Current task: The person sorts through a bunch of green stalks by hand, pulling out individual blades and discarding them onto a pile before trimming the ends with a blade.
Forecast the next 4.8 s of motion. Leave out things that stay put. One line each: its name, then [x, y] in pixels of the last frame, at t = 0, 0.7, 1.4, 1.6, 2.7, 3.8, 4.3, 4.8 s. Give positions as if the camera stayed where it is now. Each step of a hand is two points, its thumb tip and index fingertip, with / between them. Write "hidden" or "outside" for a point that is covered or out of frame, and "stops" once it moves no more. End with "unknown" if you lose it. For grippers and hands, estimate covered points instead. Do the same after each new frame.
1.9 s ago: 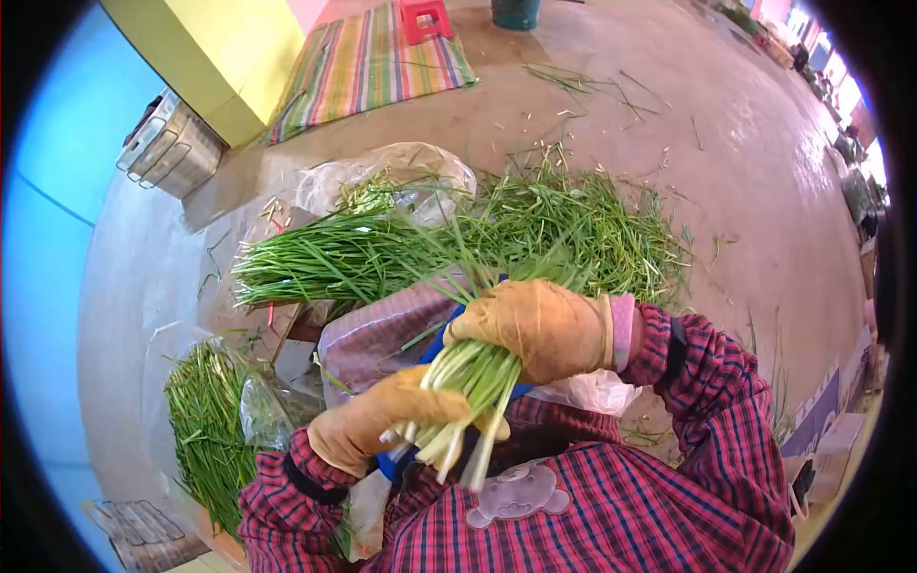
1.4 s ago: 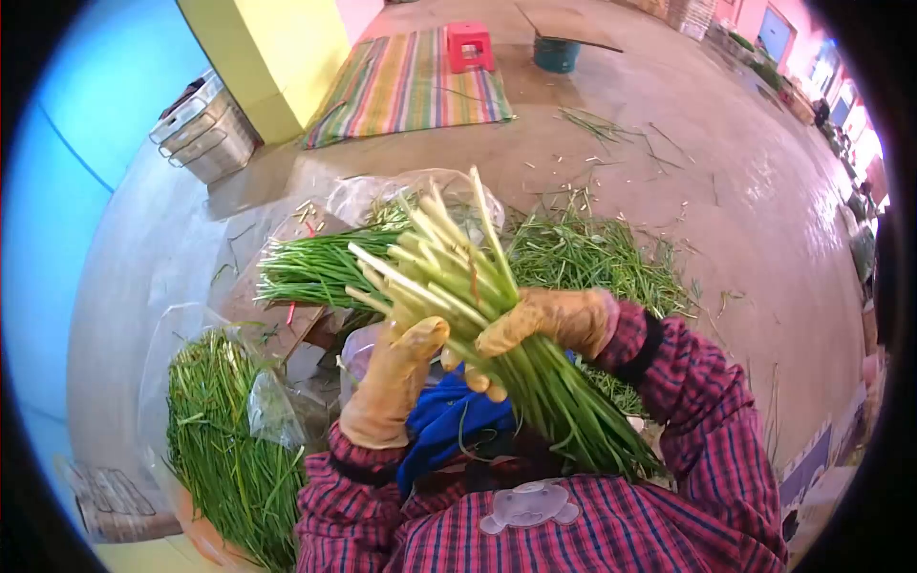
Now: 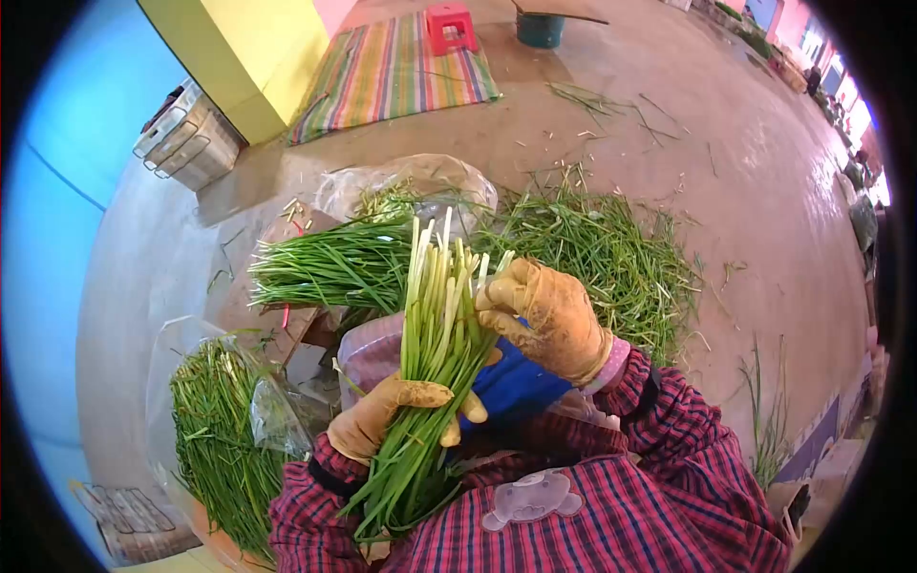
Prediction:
bunch of green stalks: [433, 375] [462, 379] [474, 380] [475, 375] [466, 383] stops
left hand: [447, 394]/[479, 362] [460, 368]/[497, 355] [499, 393]/[503, 362] [495, 382]/[502, 359] [457, 372]/[478, 362] [464, 372]/[476, 361] [454, 367]/[483, 353] [462, 375]/[478, 373]
right hand: [493, 319]/[490, 297] [514, 330]/[517, 314] [638, 251]/[622, 247] [600, 290]/[586, 282] [534, 399]/[531, 395] [501, 359]/[512, 347] [597, 339]/[598, 338] [497, 363]/[499, 349]

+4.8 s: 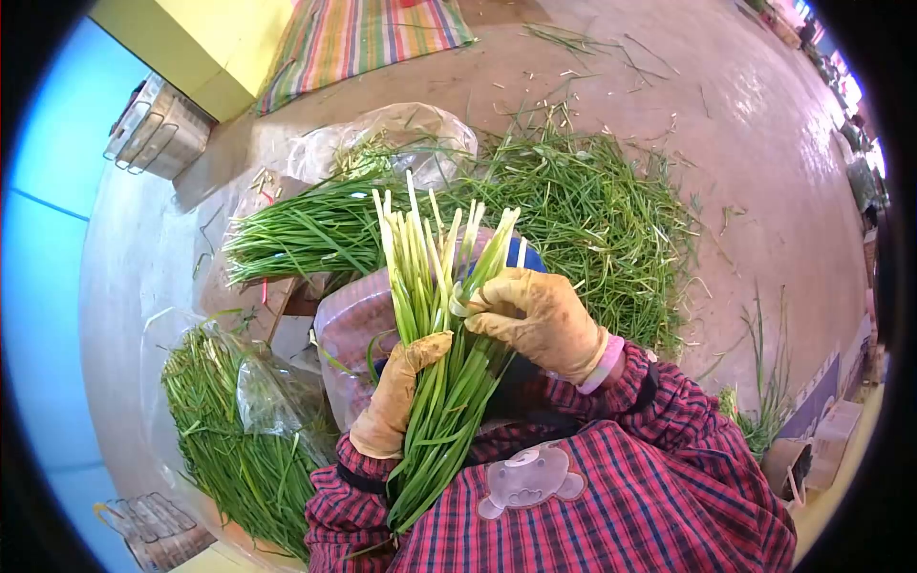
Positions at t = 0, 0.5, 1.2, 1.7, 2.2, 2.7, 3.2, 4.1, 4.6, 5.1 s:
left hand: [440, 341]/[459, 337] [420, 331]/[455, 316] [408, 328]/[451, 317] [433, 335]/[454, 322] [476, 370]/[481, 328] [452, 360]/[469, 335] [439, 350]/[450, 331] [408, 323]/[438, 293] [421, 322]/[449, 298] [415, 319]/[444, 297]
right hand: [477, 327]/[479, 310] [593, 255]/[589, 233] [478, 441]/[482, 430] [468, 320]/[467, 300] [532, 211]/[543, 206] [601, 239]/[602, 214] [513, 296]/[475, 252] [509, 265]/[485, 235] [562, 228]/[590, 190] [479, 419]/[491, 405]

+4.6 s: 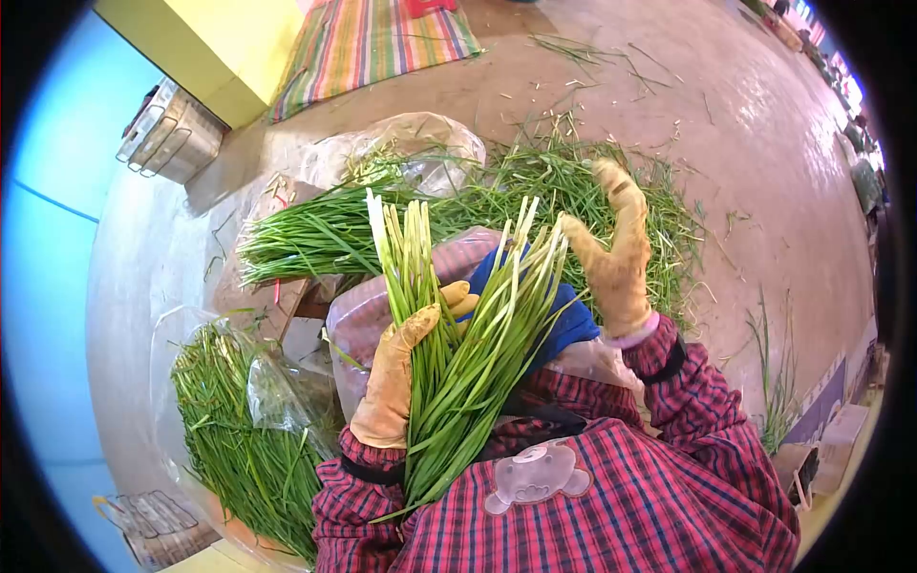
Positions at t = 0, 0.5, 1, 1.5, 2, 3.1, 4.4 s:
bunch of green stalks: [458, 358] [451, 356] [445, 358] [462, 358] [478, 334] [470, 331] [456, 351]
left hand: [431, 311]/[457, 292] [425, 309]/[452, 291] [426, 309]/[451, 291] [428, 310]/[452, 292] [471, 325]/[476, 303] [426, 285]/[422, 232] [484, 268]/[492, 258]
right hand: [563, 225]/[588, 189] [484, 402]/[495, 389] [462, 384]/[468, 371] [591, 254]/[590, 260] [512, 261]/[482, 212] [461, 293]/[427, 287] [442, 229]/[410, 209]

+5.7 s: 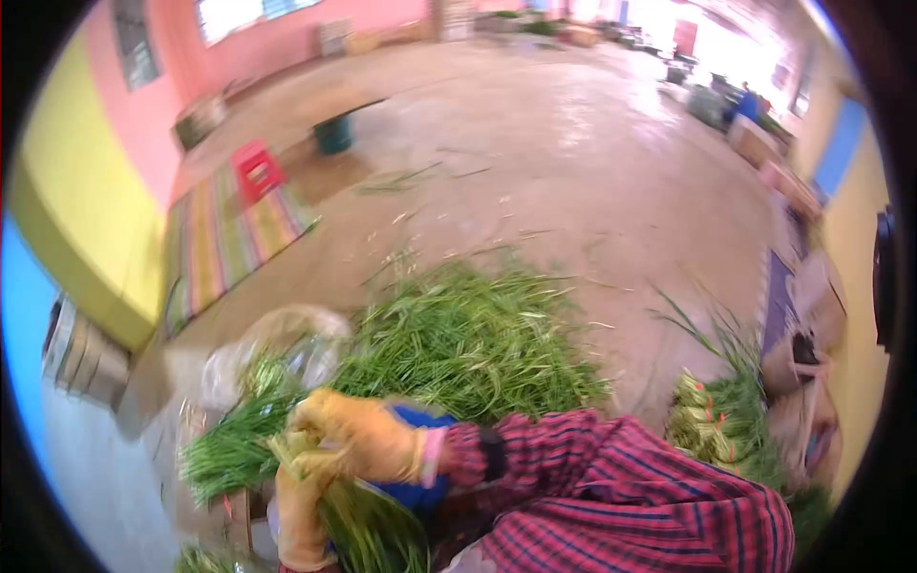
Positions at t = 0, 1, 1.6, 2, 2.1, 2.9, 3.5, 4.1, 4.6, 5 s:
bunch of green stalks: [358, 513] [176, 416] [193, 371] [198, 378] [196, 387] [279, 351] [217, 395] [262, 381] [242, 386] [255, 380]
right hand: [306, 462]/[296, 426] [342, 380]/[338, 372] [320, 420]/[300, 393] [331, 372]/[304, 359] [359, 349]/[338, 331] [265, 347]/[259, 355] [294, 431]/[282, 447] [289, 490]/[255, 471] [272, 388]/[260, 364] [259, 376]/[261, 367]

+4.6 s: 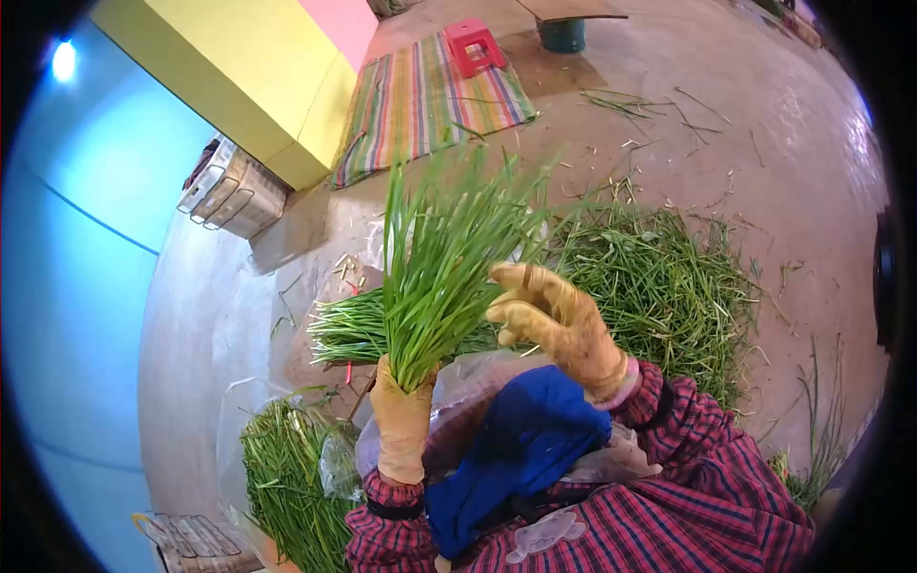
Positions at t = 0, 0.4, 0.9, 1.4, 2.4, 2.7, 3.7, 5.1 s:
bunch of green stalks: [441, 279] [462, 278] [471, 281] [459, 282] [459, 283] [450, 285] [408, 306] [448, 394]
left hand: [434, 366]/[412, 345] [442, 373]/[420, 357] [443, 377]/[424, 358] [457, 380]/[440, 358] [461, 381]/[443, 359] [451, 378]/[432, 358] [431, 381]/[456, 370] [433, 455]/[437, 454]
right hand: [508, 315]/[497, 277] [490, 289]/[488, 275] [496, 294]/[499, 296] [550, 255]/[540, 259] [509, 272]/[514, 268] [611, 233]/[606, 237] [492, 393]/[460, 348] [447, 422]/[418, 400]

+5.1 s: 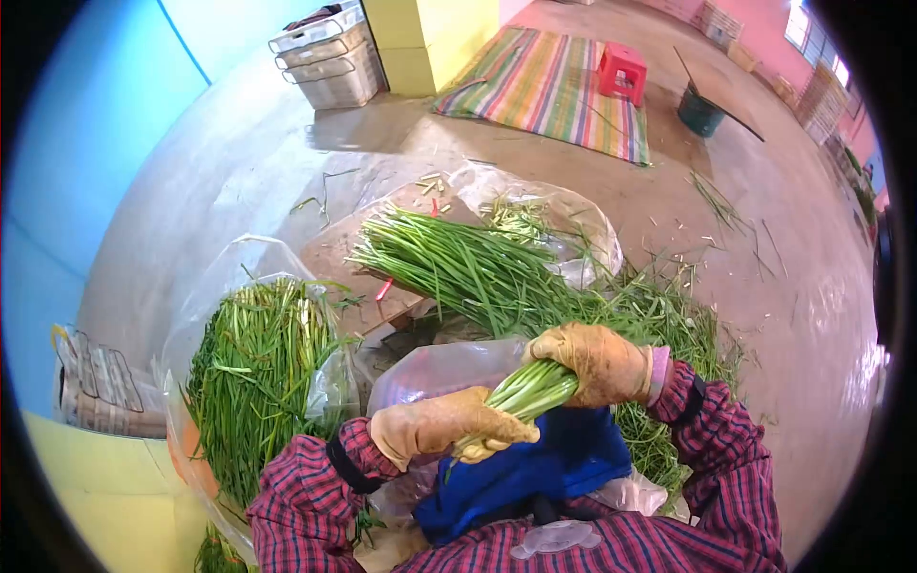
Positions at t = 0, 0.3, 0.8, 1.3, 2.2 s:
bunch of green stalks: [573, 372] [520, 256] [443, 238] [442, 247] [444, 246]
large bundle of green stalks: [473, 269] [473, 269] [441, 265] stops
red tie strip: [385, 288] [385, 288] [381, 289] [385, 283] [425, 211]
left hand: [527, 432]/[521, 431] [371, 256]/[428, 271] [406, 275]/[404, 271] [414, 284]/[414, 269] [384, 262]/[379, 261]
right hand: [549, 401]/[533, 365] [502, 281]/[503, 254] [413, 252]/[429, 205] [409, 270]/[406, 225] [403, 271]/[406, 223]

